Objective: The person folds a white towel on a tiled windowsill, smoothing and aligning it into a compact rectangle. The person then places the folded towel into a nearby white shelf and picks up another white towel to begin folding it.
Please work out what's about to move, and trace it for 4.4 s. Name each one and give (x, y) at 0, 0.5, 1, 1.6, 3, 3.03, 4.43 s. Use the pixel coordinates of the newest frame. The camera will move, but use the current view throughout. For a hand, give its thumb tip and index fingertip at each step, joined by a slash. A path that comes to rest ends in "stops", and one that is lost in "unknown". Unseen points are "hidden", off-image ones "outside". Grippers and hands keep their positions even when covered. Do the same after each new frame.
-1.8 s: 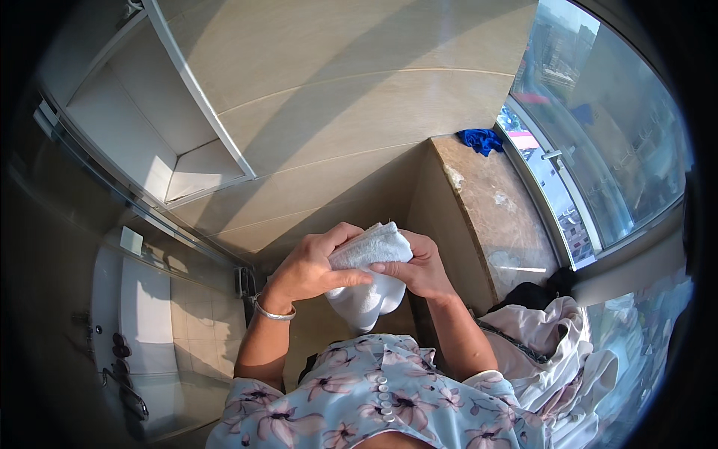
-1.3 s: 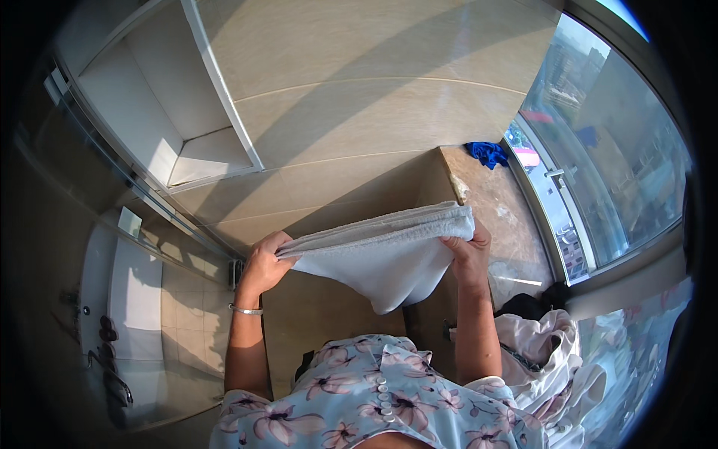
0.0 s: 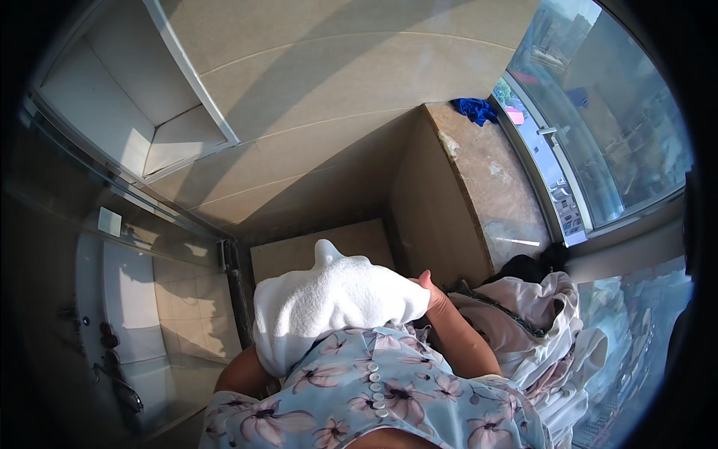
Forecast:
white towel: (334, 294) (341, 296) (365, 271) (364, 233) (489, 204) (494, 199) (488, 201)
left hand: (342, 316)/(351, 302) (331, 321)/(333, 295) (297, 278)/(304, 270) (292, 227)/(279, 188) (433, 112)/(428, 99) (442, 107)/(438, 95) (451, 162)/(445, 155)
right hand: (429, 266)/(377, 282) (412, 272)/(400, 256) (430, 239)/(429, 224) (432, 233)/(455, 191) (547, 243)/(552, 237) (553, 238)/(558, 232) (496, 250)/(507, 265)

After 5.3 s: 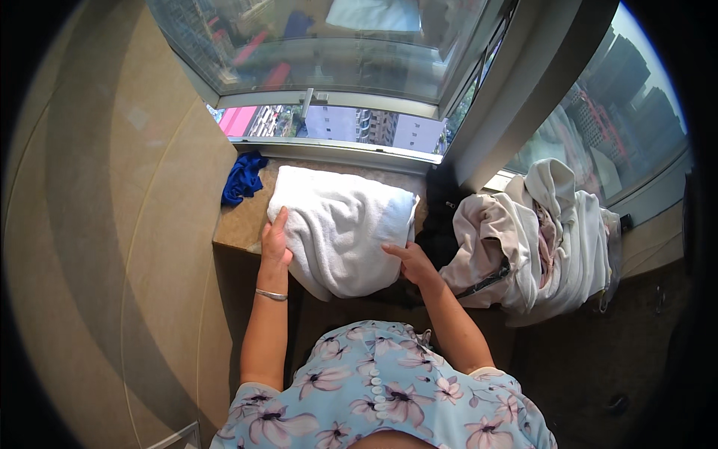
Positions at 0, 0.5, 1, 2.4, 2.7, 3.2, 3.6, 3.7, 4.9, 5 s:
white towel: (341, 231) (342, 236) (345, 220) stops
left hand: (284, 209)/(291, 202) (298, 229)/(301, 221) (258, 176)/(267, 167) (282, 151)/(280, 147) (300, 156)/(294, 153) (293, 223)/(286, 219) (297, 237)/(305, 232) (297, 238)/(306, 234) (286, 246)/(276, 237) (288, 245)/(277, 236)
right hand: (385, 242)/(382, 237) (384, 242)/(379, 232) (423, 181)/(415, 174) (407, 153)/(407, 151) (397, 159)/(403, 149) (401, 246)/(415, 228) (385, 243)/(391, 235) (386, 244)/(387, 239) (396, 263)/(402, 260) (393, 261)/(397, 259)

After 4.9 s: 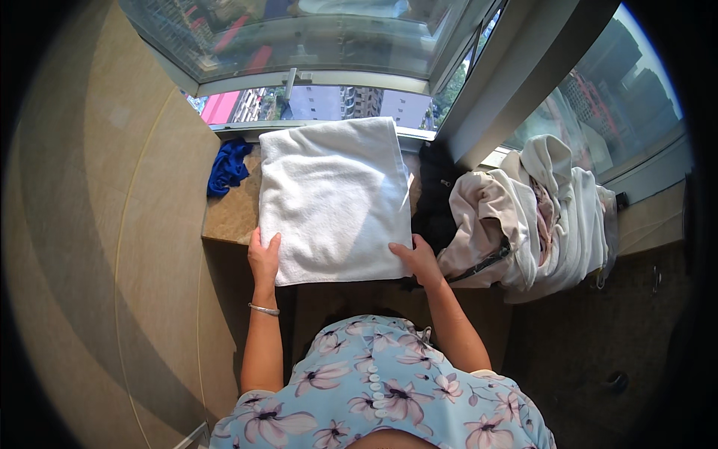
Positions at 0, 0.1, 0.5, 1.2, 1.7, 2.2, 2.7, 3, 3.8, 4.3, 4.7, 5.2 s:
left hand: (277, 234)/(265, 225) (279, 233)/(266, 224) (280, 234)/(265, 223) (285, 238)/(273, 228) (292, 251)/(278, 250) (266, 242)/(257, 244) (265, 245)/(260, 251) (267, 245)/(255, 242) (320, 203)/(302, 183) (324, 187)/(308, 166) (339, 175)/(329, 157) (293, 173)/(273, 161)
right hand: (391, 245)/(397, 240) (388, 243)/(392, 240) (389, 239)/(398, 227) (404, 222)/(416, 221) (399, 233)/(409, 221) (388, 249)/(398, 236) (383, 257)/(390, 243) (383, 260)/(403, 230) (356, 214)/(374, 192) (359, 218)/(376, 196) (335, 190)/(344, 169) (365, 183)/(381, 163)

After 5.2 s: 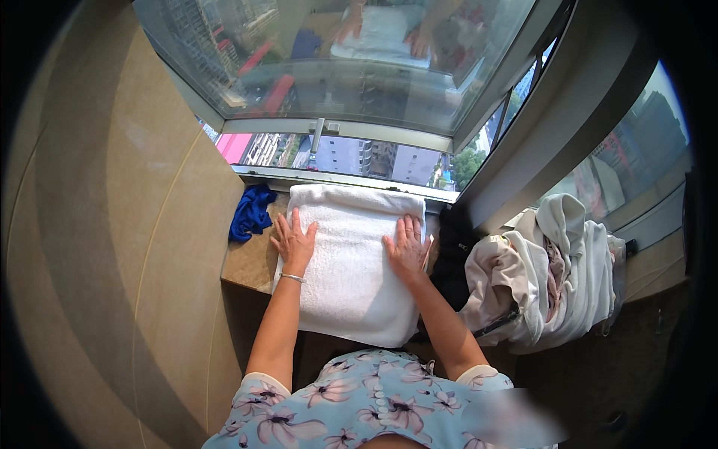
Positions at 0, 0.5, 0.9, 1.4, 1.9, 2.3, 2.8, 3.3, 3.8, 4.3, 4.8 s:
left hand: (316, 225)/(296, 211) (309, 250)/(292, 235) (346, 226)/(340, 208) (319, 215)/(305, 198) (293, 247)/(280, 236) (290, 245)/(282, 240) (295, 235)/(284, 233) (295, 237)/(285, 233) (300, 234)/(297, 235) (291, 233)/(296, 228) (354, 315)/(349, 286)
right hand: (385, 239)/(402, 221) (385, 264)/(400, 243) (349, 235)/(354, 215) (397, 227)/(413, 211) (411, 269)/(414, 268) (416, 266)/(417, 266) (403, 248)/(405, 248) (411, 247)/(412, 246) (409, 240)/(428, 231) (412, 234)/(405, 228) (402, 246)/(398, 244)

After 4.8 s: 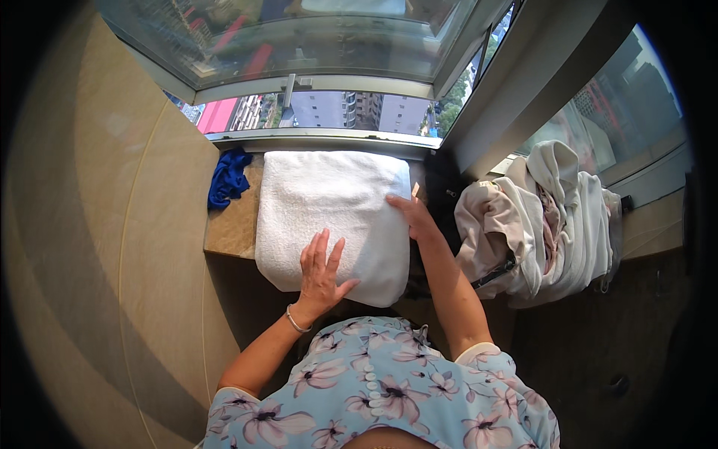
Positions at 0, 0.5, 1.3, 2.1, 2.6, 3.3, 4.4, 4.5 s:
white towel: (333, 224) (331, 225) (332, 234) (327, 221) (327, 222) (338, 238) stops
left hand: (343, 273)/(334, 241) (355, 276)/(361, 256) (370, 320)/(362, 287) (315, 225)/(313, 209) (344, 261)/(334, 239) (320, 255)/(314, 237) (367, 302)/(365, 281) (361, 301)/(361, 280)
right hand: (387, 196)/(383, 196) (399, 225)/(392, 228) (375, 286)/(366, 280) (378, 248)/(370, 247) (348, 253)/(346, 251) (390, 277)/(383, 272) (386, 287)/(383, 274) (385, 291)/(382, 274)

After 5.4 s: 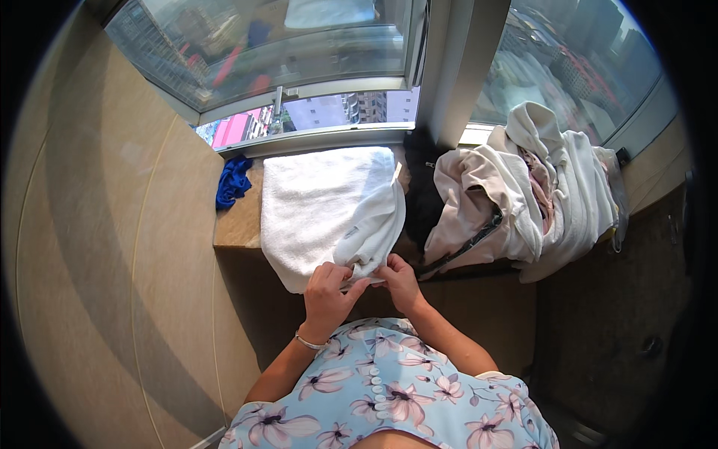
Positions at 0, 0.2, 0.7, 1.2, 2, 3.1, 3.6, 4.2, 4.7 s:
white towel: (330, 213) (329, 214) (330, 217) (331, 219) (332, 219) (340, 234) stops
left hand: (359, 281)/(347, 280) (367, 281)/(360, 280) (334, 262)/(331, 255) (367, 302)/(365, 278) (342, 252)/(337, 245) (305, 237)/(310, 224) (376, 291)/(375, 285) (382, 300)/(386, 292) (323, 227)/(312, 227)
right hand: (375, 267)/(373, 262) (375, 267)/(371, 263) (376, 270)/(374, 265) (380, 267)/(377, 263) (378, 277)/(381, 268) (379, 285)/(375, 280) (384, 292)/(375, 279) (396, 279)/(384, 274) (384, 284)/(379, 274)

